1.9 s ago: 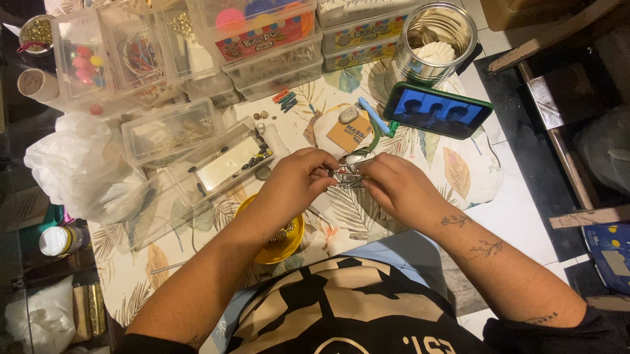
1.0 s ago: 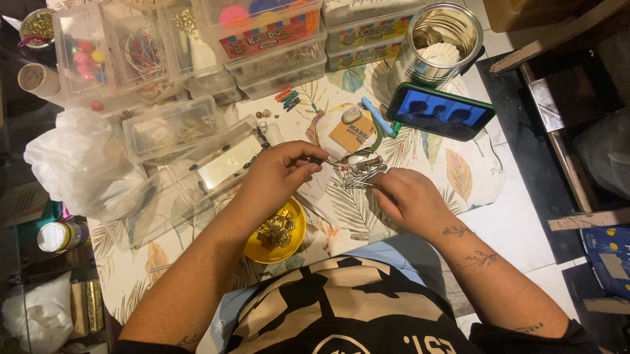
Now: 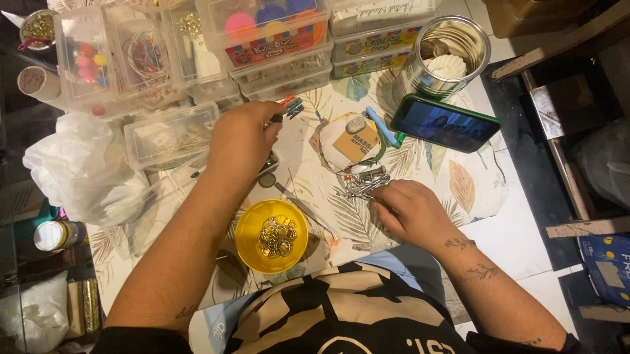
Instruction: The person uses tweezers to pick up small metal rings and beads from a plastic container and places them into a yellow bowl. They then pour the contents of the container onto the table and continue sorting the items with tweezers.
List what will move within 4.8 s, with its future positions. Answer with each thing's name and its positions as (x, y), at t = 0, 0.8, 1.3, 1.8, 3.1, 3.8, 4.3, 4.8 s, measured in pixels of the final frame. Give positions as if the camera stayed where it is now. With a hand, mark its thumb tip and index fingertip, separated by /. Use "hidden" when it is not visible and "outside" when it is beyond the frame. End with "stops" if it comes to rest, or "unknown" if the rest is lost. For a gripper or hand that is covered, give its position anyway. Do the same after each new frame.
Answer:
clear plastic box with hinged lid: (192, 179) (192, 179) (192, 179) (192, 179) (100, 233) (172, 173) (102, 198) (107, 200)
thin metal pin: hidden hidden (325, 213) (193, 253) hidden hidden hidden hidden
left hand: (276, 123)/(284, 109) (265, 122)/(273, 111) (167, 214)/(178, 204) (169, 275)/(169, 263) (174, 240)/(125, 195) (174, 207)/(127, 194) (190, 194)/(164, 159) (203, 194)/(160, 164)
right hand: (375, 204)/(374, 195) (388, 193)/(385, 181) (344, 210)/(340, 201) (207, 252)/(208, 246) (273, 160)/(264, 153) (285, 173)/(274, 137) (268, 180)/(262, 137) (253, 184)/(252, 180)

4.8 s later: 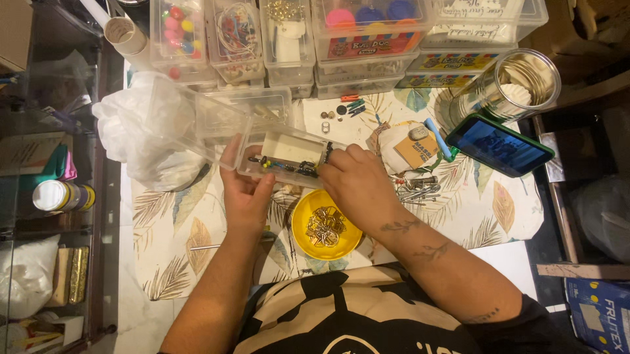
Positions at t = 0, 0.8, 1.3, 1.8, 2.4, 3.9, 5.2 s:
metal tweezers: (370, 220) (370, 220) (370, 220) (370, 220) (370, 220) (359, 207) (370, 160)
small yellow pushpin: hidden hidden hidden hidden (356, 142) (347, 131) (347, 131)
left hand: (271, 175)/(234, 139) (262, 173)/(221, 145) (262, 172)/(218, 146) (260, 174)/(219, 147) (258, 173)/(216, 148) (255, 172)/(220, 145) (264, 181)/(222, 151)
right hand: (321, 174)/(320, 170) (314, 153)/(313, 156) (313, 154)/(312, 148) (340, 160)/(338, 155) (362, 147)/(364, 140) (363, 218)/(363, 202) (372, 158)/(353, 169)

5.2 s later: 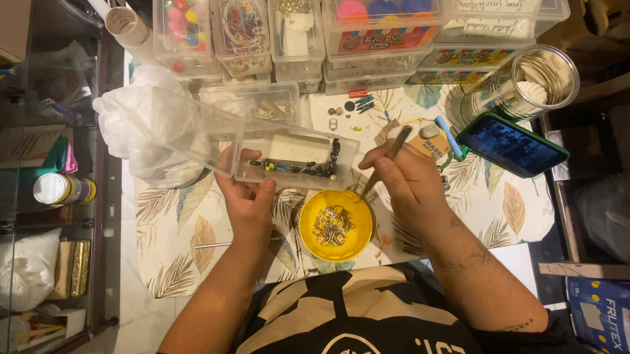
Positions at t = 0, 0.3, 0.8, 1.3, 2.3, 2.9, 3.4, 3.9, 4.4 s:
clear plastic box with hinged lid: (281, 154) (284, 156) (283, 156) (284, 156) (274, 156) (287, 155) (284, 157) (201, 183) (120, 221)
metal tweezers: (386, 161) (366, 182) (354, 185) (357, 186) (414, 185) (326, 177) (324, 179) (293, 211) (241, 229)
left hand: (272, 180)/(229, 149) (275, 180)/(232, 149) (278, 180)/(235, 148) (274, 178)/(233, 148) (259, 177)/(218, 148) (286, 188)/(232, 153) (278, 186)/(229, 157) (200, 210)/(142, 189) (114, 248)/(55, 250)
right hand: (386, 158)/(365, 169) (360, 188)/(359, 174) (349, 187)/(344, 182) (353, 186)/(346, 184) (392, 162)/(385, 162) (348, 174)/(345, 171) (340, 177)/(340, 170) (308, 201)/(304, 192) (277, 208)/(279, 205)

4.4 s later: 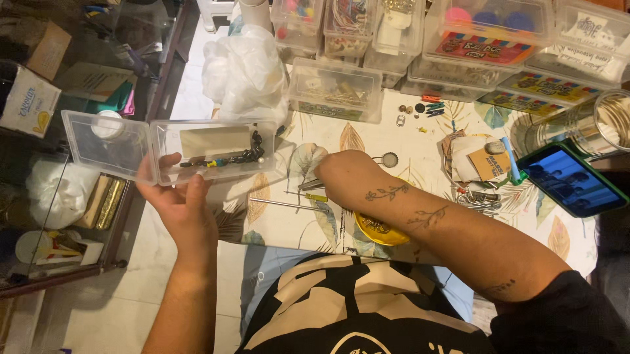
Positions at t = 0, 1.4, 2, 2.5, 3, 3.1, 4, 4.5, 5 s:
clear plastic box with hinged lid: (205, 151) (222, 150) (346, 146) (383, 164) (385, 168) (384, 169) (380, 169) (377, 169) (345, 149)
metal tweezers: (312, 185) (319, 169) (528, 189) (508, 223) (465, 204) (476, 207) (481, 209) (473, 202) (516, 142)
left hand: (196, 173)/(148, 160) (213, 173)/(170, 160) (319, 155)/(305, 128) (376, 194)/(332, 147) (376, 192)/(335, 151) (375, 193)/(335, 152) (369, 192)/(329, 151) (365, 192)/(327, 152) (332, 173)/(291, 139)
right hand: (331, 183)/(333, 182) (336, 181)/(330, 173) (517, 194)/(499, 183) (494, 219)/(488, 217) (455, 205)/(451, 203) (458, 203)/(458, 201) (464, 203)/(463, 203) (456, 199)/(458, 199) (511, 136)/(517, 135)

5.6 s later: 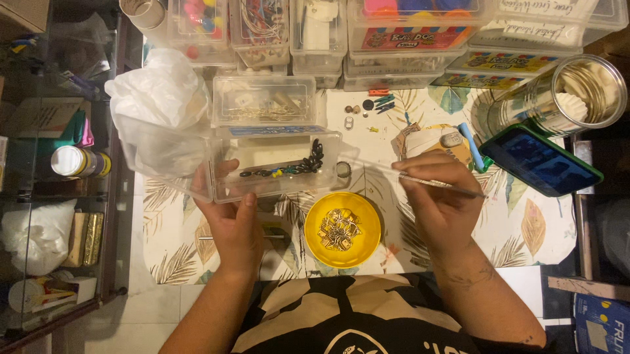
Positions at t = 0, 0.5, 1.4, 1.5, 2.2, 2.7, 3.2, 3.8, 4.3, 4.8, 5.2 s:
clear plastic box with hinged lid: (264, 163) (270, 167) (255, 168) (253, 169) (259, 172) (267, 176) (271, 175) (268, 169) (272, 176) (270, 178) (279, 180)
metal tweezers: (415, 178) (356, 188) (438, 125) (410, 126) (426, 158) (341, 201) (361, 192) (402, 134) (342, 222) (343, 213) (383, 177)
small green pushpin: hidden (297, 178) (365, 114) (362, 119) stops
left hand: (250, 190)/(200, 166) (258, 197)/(215, 167) (243, 197)/(199, 171) (240, 196)/(197, 173) (249, 201)/(204, 173) (255, 206)/(208, 174) (258, 204)/(214, 173) (257, 198)/(212, 175) (252, 205)/(211, 178) (251, 209)/(212, 180) (259, 211)/(220, 177)
right hand: (400, 168)/(410, 163) (346, 189)/(347, 185) (428, 127)/(435, 126) (409, 124)/(409, 121) (415, 149)/(421, 148) (336, 200)/(329, 200) (344, 194)/(341, 191) (397, 134)/(395, 131) (343, 219)/(332, 219) (335, 218)/(324, 216) (380, 177)/(382, 172)

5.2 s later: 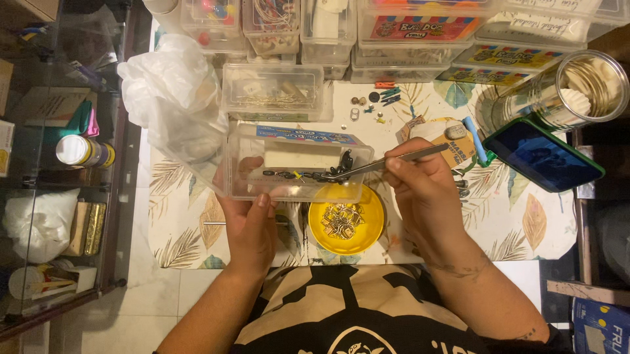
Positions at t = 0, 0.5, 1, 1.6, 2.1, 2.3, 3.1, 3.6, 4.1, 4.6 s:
clear plastic box with hinged lid: (285, 163) (321, 160) (330, 162) (338, 167) (332, 176) (332, 181) (273, 164) (281, 163) (299, 177) (305, 179)
metal tweezers: (389, 162) (521, 215) (500, 233) (510, 231) (413, 216) (394, 210) (459, 145) (420, 139) (373, 204) (353, 212)
small yellow pushpin: hidden hidden hidden hidden (338, 186) (346, 195) (405, 117) (384, 119) stops
left hand: (266, 192)/(228, 159) (305, 192)/(266, 154) (318, 191)/(281, 150) (324, 194)/(280, 154) (320, 208)/(275, 165) (320, 214)/(272, 172) (269, 195)/(216, 162) (266, 191)/(220, 161) (288, 210)/(234, 175) (291, 211)/(246, 173)
right hand: (386, 163)/(388, 158) (524, 216)/(532, 216) (494, 228)/(497, 227) (503, 227)/(510, 228) (398, 214)/(402, 209) (386, 208)/(389, 204) (449, 140)/(456, 140) (410, 136)/(409, 132) (352, 205)/(357, 200) (349, 214)/(342, 214)

